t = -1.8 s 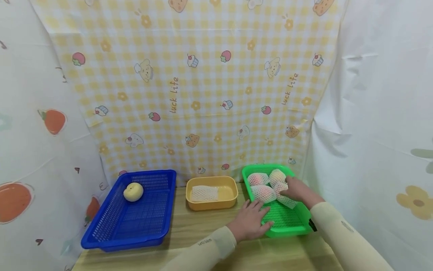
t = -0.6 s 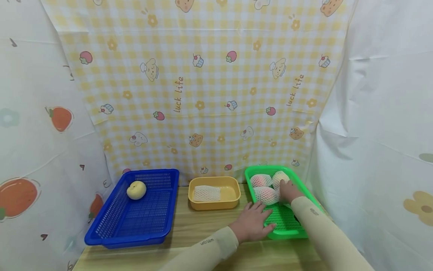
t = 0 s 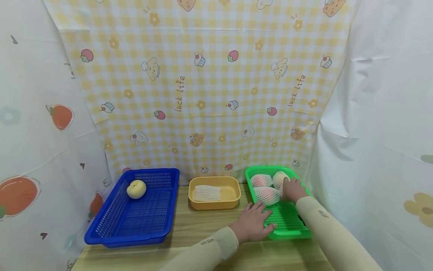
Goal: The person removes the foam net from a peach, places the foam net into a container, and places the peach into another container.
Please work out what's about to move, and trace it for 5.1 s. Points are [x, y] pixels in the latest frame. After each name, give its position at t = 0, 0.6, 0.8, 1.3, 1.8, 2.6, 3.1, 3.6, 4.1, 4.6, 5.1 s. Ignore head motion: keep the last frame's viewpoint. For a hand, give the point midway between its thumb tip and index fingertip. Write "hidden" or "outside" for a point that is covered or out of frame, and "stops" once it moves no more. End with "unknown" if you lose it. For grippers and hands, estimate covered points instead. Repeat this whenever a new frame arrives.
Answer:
pink and yellow peach: hidden hidden hidden [272, 187] [261, 189] [229, 208] [221, 216] [215, 235] [214, 237] stops
white foam net: hidden hidden hidden [271, 187] [259, 189] [228, 208] [219, 216] [213, 235] [212, 237] [213, 238] [216, 238]
left hand: [273, 220] [274, 220] [274, 221] [273, 221] [258, 213] [207, 206] [201, 207] [199, 208] [200, 209] [201, 212] [201, 213]
right hand: [284, 190] [287, 187] [284, 188] [268, 188] [255, 191] [226, 212] [217, 221] [212, 240] [210, 241] [209, 242] [215, 235]

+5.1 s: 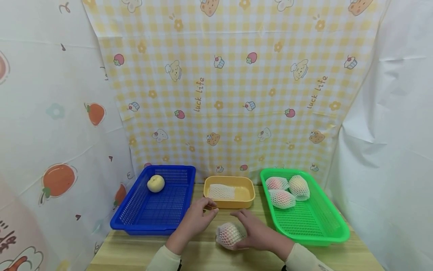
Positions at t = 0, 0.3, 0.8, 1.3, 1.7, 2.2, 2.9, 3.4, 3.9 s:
pink and yellow peach: [229, 236] [231, 235] [231, 235] [230, 235] [230, 235] [233, 214] [233, 217] [232, 218] [228, 216]
white foam net: [229, 236] [232, 236] [232, 236] [230, 235] [230, 235] [233, 214] stops
left hand: [215, 210] [215, 212] [216, 214] [217, 217] [217, 218] [216, 215] [223, 217] stops
right hand: [228, 232] [236, 226] [237, 229] [228, 237] [227, 236] [231, 217] [228, 219] stops

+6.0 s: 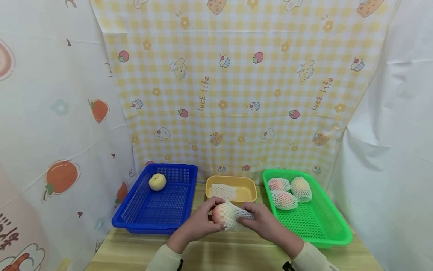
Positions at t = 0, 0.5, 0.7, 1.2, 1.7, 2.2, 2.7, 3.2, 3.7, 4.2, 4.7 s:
pink and yellow peach: [224, 215] [222, 211] stops
white foam net: [236, 215] [239, 207] [238, 203] [239, 189] [236, 182] [231, 178] [232, 182] [234, 190] [231, 190] [231, 191] [236, 191]
left hand: [225, 216] [223, 211] stops
right hand: [235, 221] [239, 212] [239, 208] [243, 190] [241, 182] [236, 178] [236, 179] [233, 192] [234, 195] [234, 195] [235, 186]

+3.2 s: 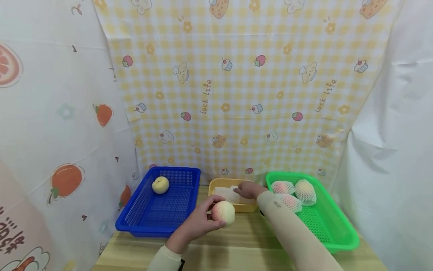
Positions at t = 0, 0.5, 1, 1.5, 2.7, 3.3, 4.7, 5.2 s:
pink and yellow peach: [223, 213] [224, 212] [222, 211] [224, 211] [221, 210] [188, 180] [177, 183] [178, 186]
left hand: [224, 212] [224, 212] [223, 211] [224, 211] [221, 209] [189, 180] [175, 181] [176, 184]
right hand: [236, 195] [237, 198] [237, 198] [238, 189] [239, 212] [240, 216] [245, 225] [246, 228]

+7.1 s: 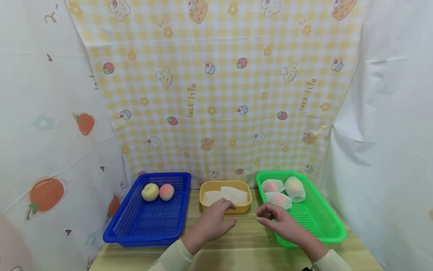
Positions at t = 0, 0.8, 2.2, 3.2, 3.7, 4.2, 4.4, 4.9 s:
peach in white foam net: [279, 200] [279, 200] [279, 200] [274, 200] [273, 199] [272, 193] [272, 191] [274, 188]
left hand: [235, 217] [270, 220] [289, 226] [288, 228] stops
right hand: [256, 219] [281, 210] [283, 203] [271, 203] [270, 201] [274, 196] [275, 195] [274, 190]

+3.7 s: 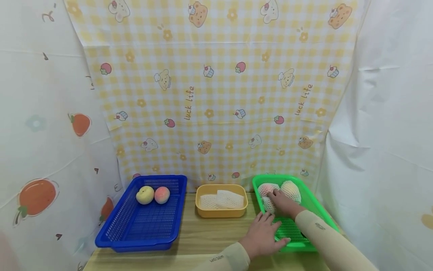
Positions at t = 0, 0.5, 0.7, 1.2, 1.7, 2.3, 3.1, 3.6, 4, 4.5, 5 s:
peach in white foam net: [270, 202] [269, 196] [269, 194] [271, 191] [270, 193] [247, 208] [223, 226] [221, 237] [221, 238] [221, 241] [224, 241]
left hand: [285, 233] [285, 234] [285, 234] [284, 235] [269, 221] [216, 206] [209, 208] [209, 210] [211, 211] [211, 213] [210, 215]
right hand: [266, 205] [270, 200] [271, 198] [271, 194] [269, 196] [243, 211] [222, 231] [219, 242] [218, 244] [217, 248] [229, 227]

